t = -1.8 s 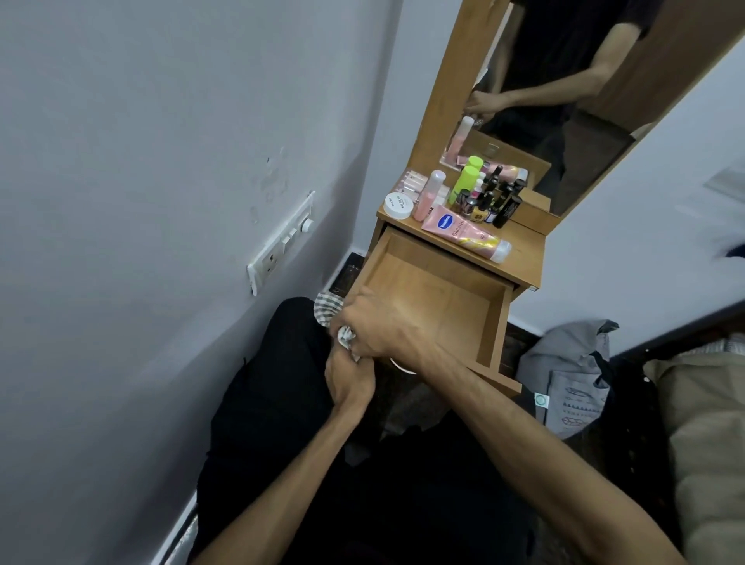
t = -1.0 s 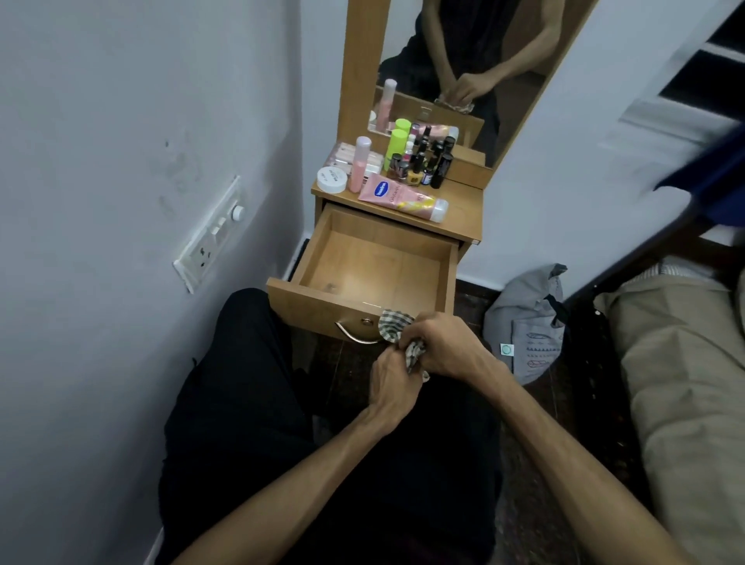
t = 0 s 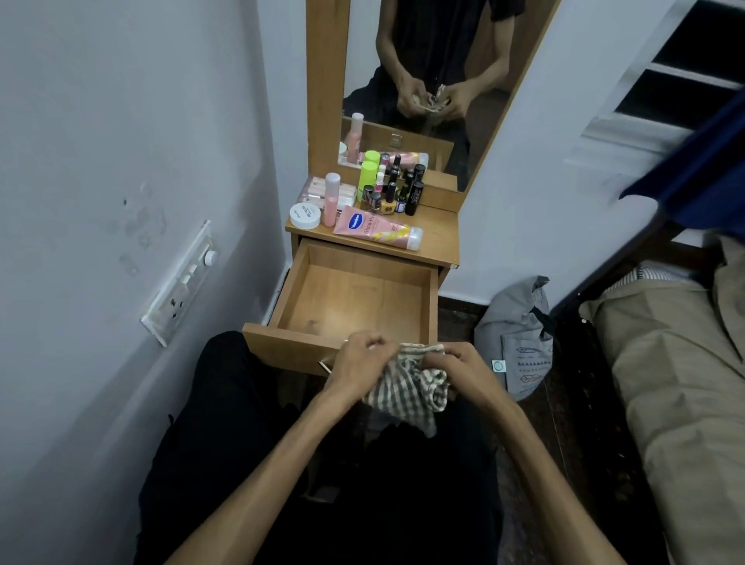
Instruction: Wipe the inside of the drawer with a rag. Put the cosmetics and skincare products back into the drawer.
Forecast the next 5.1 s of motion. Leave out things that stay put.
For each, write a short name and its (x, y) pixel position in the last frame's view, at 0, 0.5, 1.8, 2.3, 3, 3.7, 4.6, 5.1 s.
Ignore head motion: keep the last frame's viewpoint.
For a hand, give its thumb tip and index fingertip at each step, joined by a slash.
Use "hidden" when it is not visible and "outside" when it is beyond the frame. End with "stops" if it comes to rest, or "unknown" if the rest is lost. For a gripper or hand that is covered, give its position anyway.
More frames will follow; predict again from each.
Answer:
checkered rag: (407, 384) (433, 315) (442, 215) (443, 213) (445, 214) (444, 221) stops
round white cream jar: (305, 214) (305, 214) (305, 214) (305, 214) (305, 214) (306, 215) (300, 224) (350, 280)
small pink bottle with pale cap: (331, 200) (331, 200) (331, 200) (331, 200) (331, 200) (331, 200) (328, 201) (376, 259)
left hand: (397, 347)/(399, 362) (423, 268)/(423, 268) (459, 221)/(455, 202) (460, 218)/(452, 208) (442, 206)/(443, 206) (301, 199)/(297, 195) (316, 222)/(302, 210) (368, 279)/(353, 266)
right hand: (422, 362)/(423, 377) (447, 307)/(442, 294) (459, 226)/(459, 228) (458, 220)/(464, 210) (443, 220)/(448, 211) (348, 191)/(353, 188) (328, 187)/(334, 185) (372, 253)/(379, 247)

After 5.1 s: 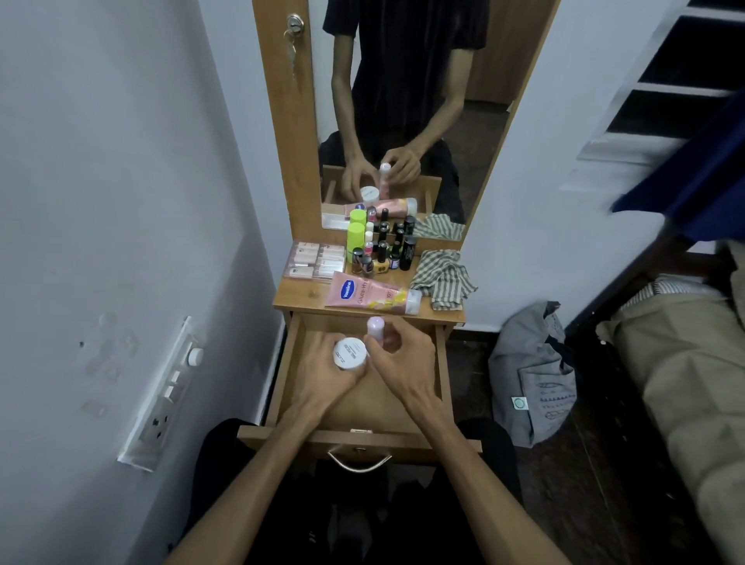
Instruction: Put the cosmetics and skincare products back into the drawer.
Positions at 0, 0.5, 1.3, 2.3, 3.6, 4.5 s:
round white cream jar: (349, 353) (403, 362) (411, 351) (413, 349) hidden (418, 349)
small pink bottle with pale cap: (375, 333) (427, 371) (429, 390) (426, 378) stops
pink Vaseline lotion tube: (372, 295) (372, 295) (372, 295) (372, 295) (373, 340) (400, 371)
left hand: (368, 363)/(350, 345) (419, 365)/(403, 354) (422, 357)/(413, 343) (398, 365)/(399, 357) (355, 332)/(357, 339) (404, 373)/(395, 369)
right hand: (369, 336)/(376, 327) (424, 353)/(435, 337) (428, 376)/(437, 372) (429, 338)/(432, 337) (377, 375)/(392, 338) (397, 396)/(401, 386)

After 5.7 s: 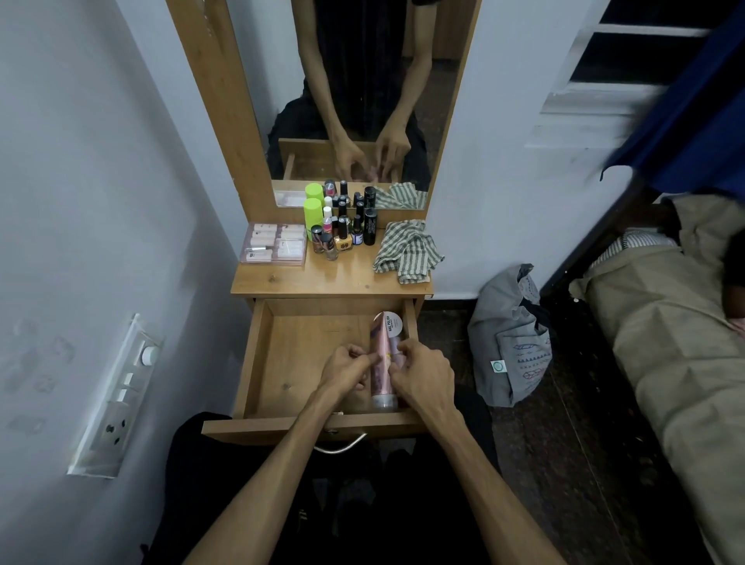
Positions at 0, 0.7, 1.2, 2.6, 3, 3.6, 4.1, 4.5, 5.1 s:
pink Vaseline lotion tube: (383, 363) (363, 344) stops
clear box of pink press-on nails: (275, 243) (275, 243) (270, 242) (326, 351) (333, 344) (333, 332) stops
left hand: (377, 355)/(367, 358) (283, 284)/(289, 285) (262, 256)/(257, 251) (303, 355)/(308, 353) (306, 352)/(308, 346) (315, 349)/(319, 340) (317, 345)/(318, 339) (318, 349)/(318, 340) (318, 351)/(320, 342)
right hand: (391, 361)/(398, 346) (319, 302)/(320, 290) (292, 269)/(294, 259) (354, 359)/(355, 369) (353, 352)/(358, 360) (328, 346)/(339, 351) (332, 348)/(354, 340) (330, 351)/(355, 345) (332, 361)/(358, 343)

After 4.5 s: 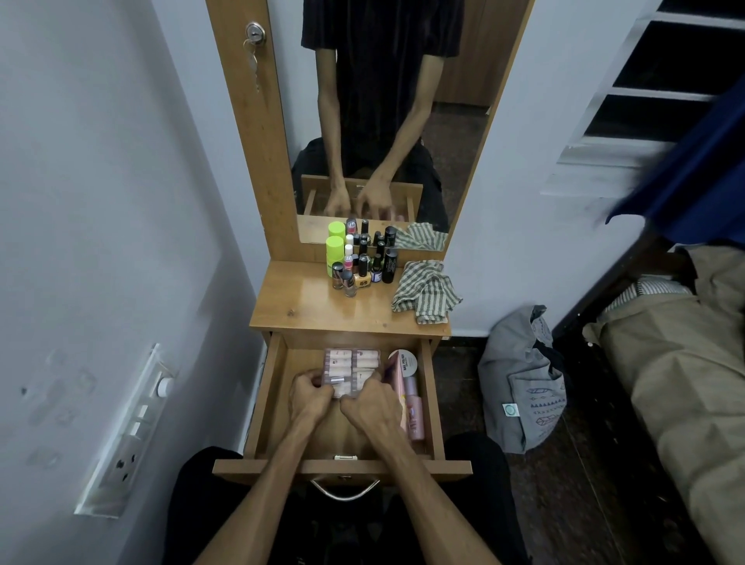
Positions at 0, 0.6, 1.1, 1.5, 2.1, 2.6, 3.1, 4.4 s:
dark nail polish with black cap: (338, 275) (338, 275) (338, 275) (338, 275) (336, 270) (336, 273) (309, 300) (285, 348)
greyish nail polish with dark cap: (349, 283) (349, 283) (349, 283) (349, 283) (347, 278) (347, 279) (329, 307) (301, 349)
left hand: (331, 386)/(332, 376) (332, 388)/(334, 378) (332, 383)/(330, 378) (313, 338)/(318, 336) (336, 274)/(335, 257) (338, 276)/(335, 269) (316, 302)/(308, 296) (289, 352)/(286, 341)
right hand: (345, 390)/(370, 384) (347, 400)/(373, 382) (346, 402)/(378, 376) (349, 342)/(346, 341) (338, 278)/(352, 266) (342, 279)/(350, 272) (320, 305)/(331, 304) (300, 352)/(301, 337)

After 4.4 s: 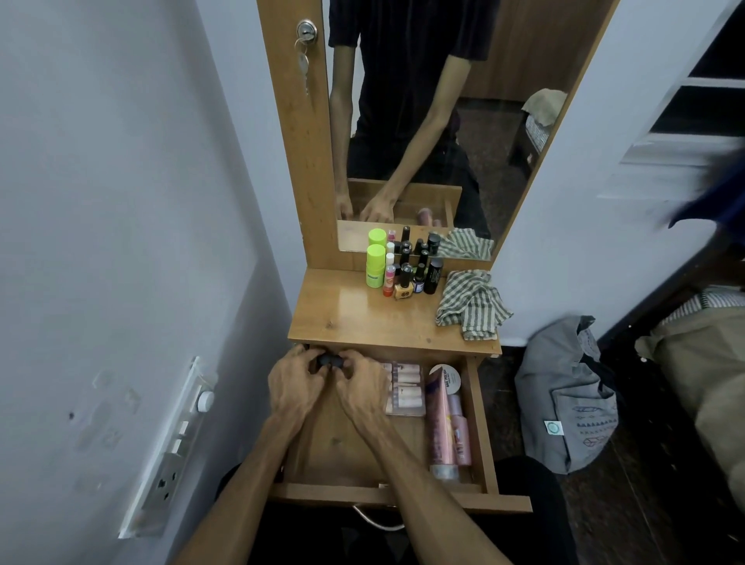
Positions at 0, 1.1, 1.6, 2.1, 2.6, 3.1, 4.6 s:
red nail polish with pink cap: (389, 282) (389, 282) (389, 282) (394, 272) (382, 290) (347, 342) (319, 364)
amber nail polish with black cap: (403, 285) (403, 285) (403, 285) (405, 274) (396, 294) (362, 345) (332, 370)
left hand: (327, 366)/(324, 355) (333, 359)/(333, 354) (394, 283)/(388, 270) (393, 274)/(391, 263) (387, 292)/(379, 289) (350, 340)/(344, 335) (321, 367)/(319, 360)
right hand: (339, 367)/(340, 351) (352, 362)/(350, 356) (406, 281)/(410, 270) (404, 273)/(408, 265) (392, 291)/(398, 285) (358, 343)/(363, 340) (340, 369)/(327, 356)

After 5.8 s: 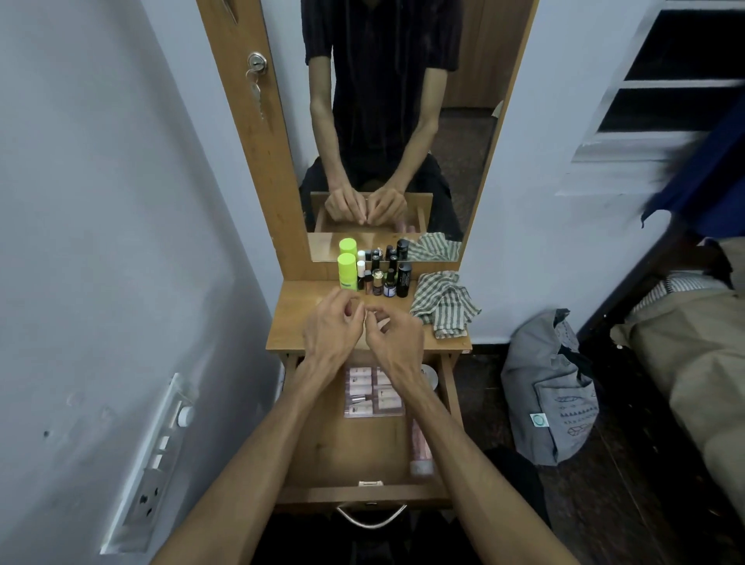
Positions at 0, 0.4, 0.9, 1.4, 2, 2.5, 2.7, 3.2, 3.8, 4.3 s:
brown nail polish with black cap: (368, 283) (368, 280) (363, 281) (336, 313) (310, 340) (286, 396) (290, 387) (293, 385) hidden hidden
nail polish with gold cap: (377, 283) (380, 281) (376, 278) (378, 278) (341, 326) (318, 389) (315, 395) (307, 395) (302, 392) (301, 390)
left hand: (362, 304)/(361, 299) (371, 279)/(368, 264) (365, 280)/(361, 276) (342, 319)/(337, 312) (314, 349)/(308, 342) (292, 406)/(291, 399) (293, 396)/(296, 387) (296, 389)/(300, 374) (292, 396)/(293, 386) (301, 402)/(296, 385)
right hand: (369, 312)/(364, 308) (392, 279)/(393, 269) (374, 279)/(376, 266) (375, 277)/(382, 268) (338, 332)/(341, 322) (323, 401)/(313, 385) (321, 407)/(309, 390) (308, 404)/(301, 389) (307, 402)/(297, 383) (314, 404)/(303, 385)

